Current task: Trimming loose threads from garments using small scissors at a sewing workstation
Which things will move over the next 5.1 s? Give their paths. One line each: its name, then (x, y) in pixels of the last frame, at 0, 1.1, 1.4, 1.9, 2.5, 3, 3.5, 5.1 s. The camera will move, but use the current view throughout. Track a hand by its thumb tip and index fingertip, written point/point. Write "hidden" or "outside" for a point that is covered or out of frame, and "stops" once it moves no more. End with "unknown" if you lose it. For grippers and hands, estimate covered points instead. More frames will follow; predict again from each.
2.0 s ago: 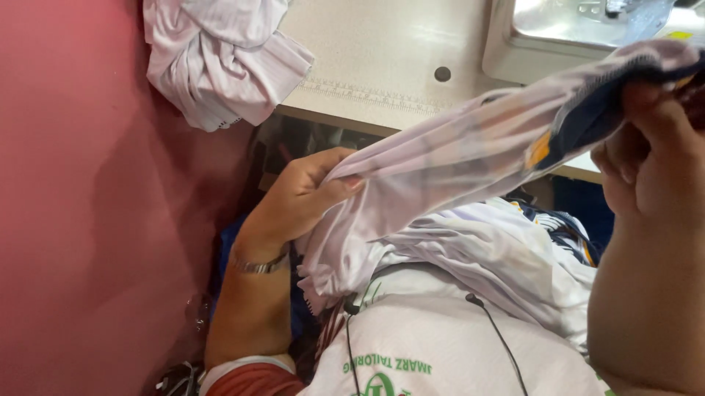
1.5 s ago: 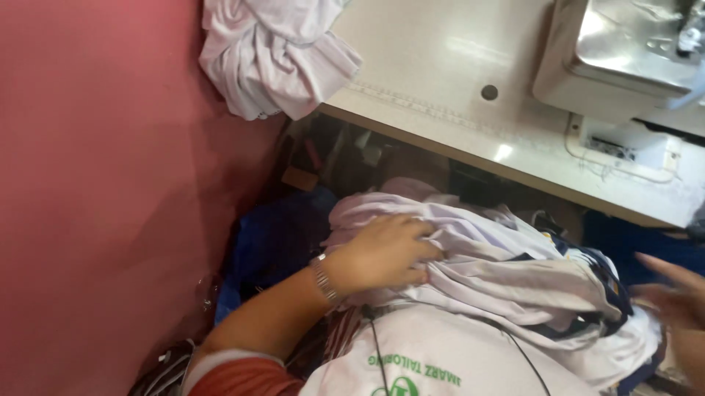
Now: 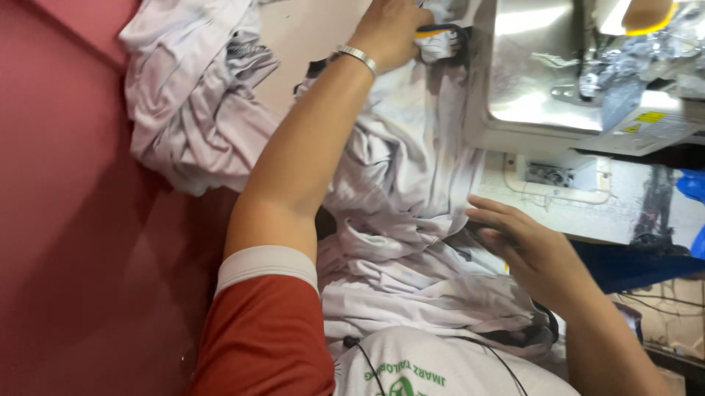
white jersey with navy and yellow trim: (402, 137) (383, 154) (385, 151) (374, 152) (376, 157) (378, 157) (378, 159) (325, 128)
small purple thread snips: hidden (533, 173) (559, 171) (514, 185) (489, 212) (491, 210) (489, 207) hidden
left hand: (412, 45)/(429, 27) (462, 175)/(462, 141) (445, 171)/(427, 173) (459, 187)/(455, 167) (459, 184)/(438, 169) (463, 180)/(445, 171) (464, 183)/(459, 172) (402, 50)/(399, 54)
right hand: (489, 237)/(468, 215) (485, 174)/(492, 157) (549, 170)/(500, 178) (468, 179)/(473, 171) (500, 188)/(461, 217) (502, 186)/(467, 217) (502, 186)/(472, 217) unknown

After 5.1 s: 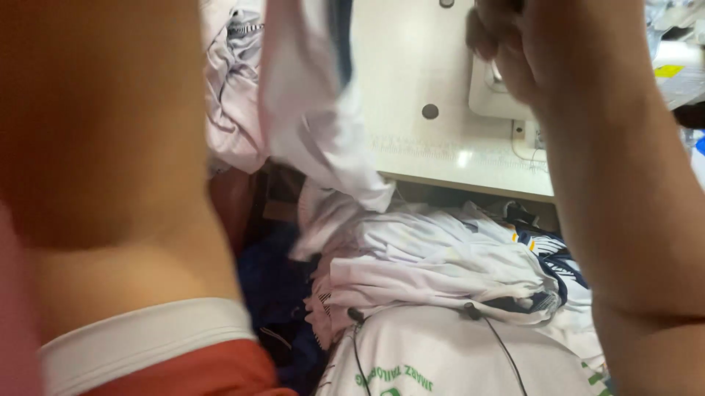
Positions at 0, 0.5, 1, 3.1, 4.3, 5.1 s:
white jersey with navy and yellow trim: (319, 110) (430, 107) (421, 91) (430, 86) (432, 105) (425, 87)
small purple thread snips: hidden (600, 125) (608, 148) (662, 53) hidden (632, 112)
left hand: (393, 25)/(391, 29) (555, 57)/(539, 51) (562, 38)/(578, 57) unknown

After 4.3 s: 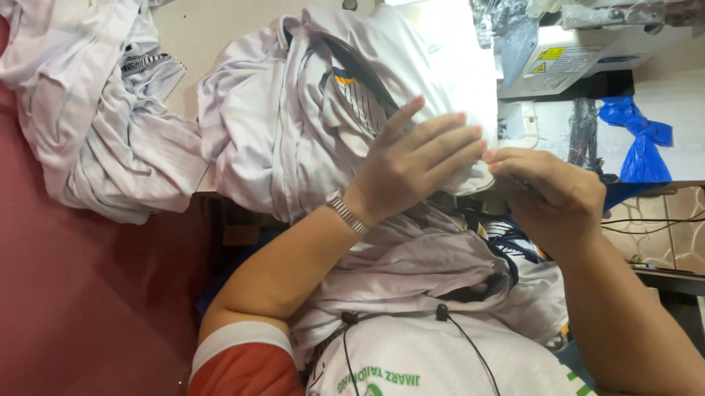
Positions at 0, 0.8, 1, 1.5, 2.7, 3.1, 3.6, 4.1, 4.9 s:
white jersey with navy and yellow trim: (336, 116) (325, 99) (311, 98) (310, 94) (320, 104) (315, 100) (318, 113) (327, 119) (323, 112)
small purple thread snips: hidden (519, 95) (504, 97) (442, 130) (529, 119) (511, 94) (474, 147) (523, 211) hidden
left hand: (474, 150)/(486, 145) (415, 163)/(404, 136) (401, 167)/(376, 114) (398, 148)/(384, 141) (469, 91)/(465, 95) (400, 151)/(378, 141) (424, 175)/(424, 174) (488, 133)/(496, 130) (478, 93)/(481, 99)
right hand: (495, 170)/(494, 170) (485, 80)/(487, 79) (463, 85)/(468, 83) (422, 123)/(419, 117) (492, 99)/(491, 100) (474, 79)/(478, 83) (453, 147)/(450, 143) (519, 195)/(505, 180) (501, 133)/(497, 135)

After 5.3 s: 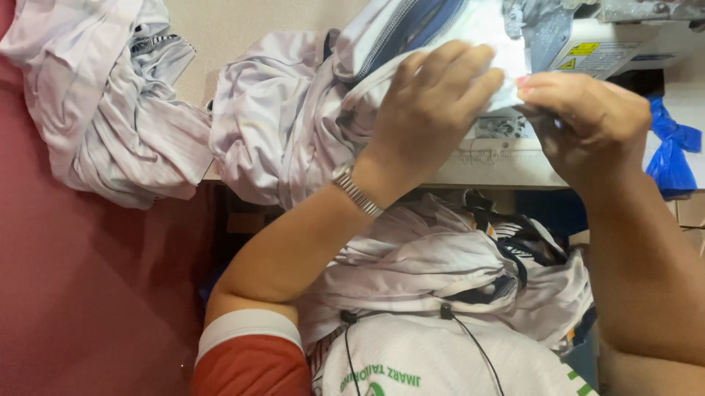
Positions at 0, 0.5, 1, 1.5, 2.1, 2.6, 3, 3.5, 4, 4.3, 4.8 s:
white jersey with navy and yellow trim: (336, 99) (344, 100) (359, 102) (348, 101) (358, 94) (353, 44) (335, 83) (345, 101) (351, 95) (355, 93) (354, 89)
small purple thread snips: hidden hidden hidden hidden (530, 125) (529, 39) (504, 102) (587, 228) (607, 223) (545, 173) (566, 146)
left hand: (483, 86)/(490, 81) (432, 161)/(441, 151) (499, 127)/(506, 127) (487, 70)/(489, 90) (368, 173)/(344, 136) unknown
right hand: (520, 101)/(521, 101) (480, 108)/(479, 107) (523, 162)/(516, 159) (515, 109)/(510, 100) (489, 103)/(493, 92) (501, 54)/(499, 47) (473, 96)/(474, 85) (530, 211)/(544, 208) (579, 243)/(579, 200) (524, 178)/(548, 152) (556, 158)/(552, 128)

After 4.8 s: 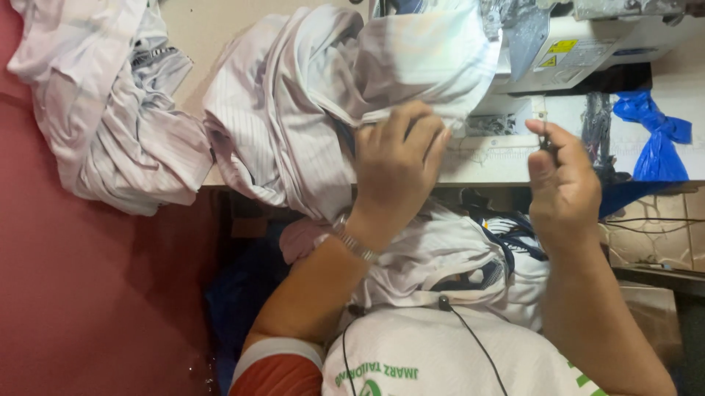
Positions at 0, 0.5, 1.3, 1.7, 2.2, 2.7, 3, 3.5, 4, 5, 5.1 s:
white jersey with navy and yellow trim: (342, 93) (337, 101) (336, 106) (336, 106) (334, 112) (327, 119) (328, 117) (337, 104) (334, 107) (326, 89) (324, 92)
small purple thread snips: (546, 143) (492, 159) (533, 142) (521, 186) (494, 229) (430, 213) (426, 194) (577, 140) (508, 182) hidden hidden
left hand: (446, 130)/(441, 127) (448, 163)/(439, 161) (111, 250)/(73, 289) (321, 209)/(306, 206) (415, 182)/(413, 175) (402, 200)/(393, 199) (399, 194)/(393, 196) (432, 162)/(433, 146) (477, 161)/(478, 102) (412, 108)/(422, 67) (394, 148)/(395, 96)
right hand: (536, 154)/(534, 125) (477, 158)/(493, 139) (493, 149)/(499, 123) (477, 183)/(480, 186) (494, 237)/(469, 219) (436, 189)/(420, 234) (424, 171)/(421, 214) (525, 131)/(539, 133) (481, 143)/(477, 132) (488, 78)/(488, 71) (484, 77)/(486, 72)

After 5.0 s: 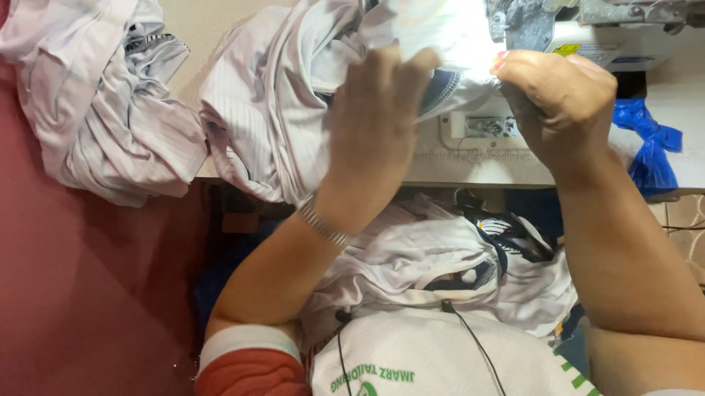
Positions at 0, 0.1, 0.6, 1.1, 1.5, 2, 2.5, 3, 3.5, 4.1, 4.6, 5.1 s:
white jersey with navy and yellow trim: (331, 82) (329, 86) (328, 99) (341, 96) (340, 95) (337, 93) (335, 94) (332, 104) (344, 98) (336, 99) (329, 103) (339, 107)
small purple thread snips: hidden hidden hidden (538, 188) (535, 130) (534, 110) (529, 92) (513, 182) (536, 190) (515, 156) (497, 125) (534, 206)
left hand: (417, 105)/(433, 64) (398, 145)/(405, 92) (458, 167)/(444, 99) (486, 129)/(498, 131) (489, 86)/(489, 92) (487, 66)/(484, 77) (390, 149)/(400, 114) (461, 140)/(459, 130) (487, 129)/(490, 134) (463, 96)/(474, 75) (424, 145)/(410, 122) (483, 122)/(497, 118)
right hand: (496, 78)/(496, 72) (493, 77)/(495, 72) (469, 118)/(467, 114) (522, 151)/(507, 161) (509, 104)/(509, 105) (512, 85)/(513, 84) (498, 67)/(502, 69) (487, 143)/(476, 137) (517, 157)/(505, 160) (508, 92)/(500, 90) (456, 97)/(465, 90) (511, 174)/(494, 160)

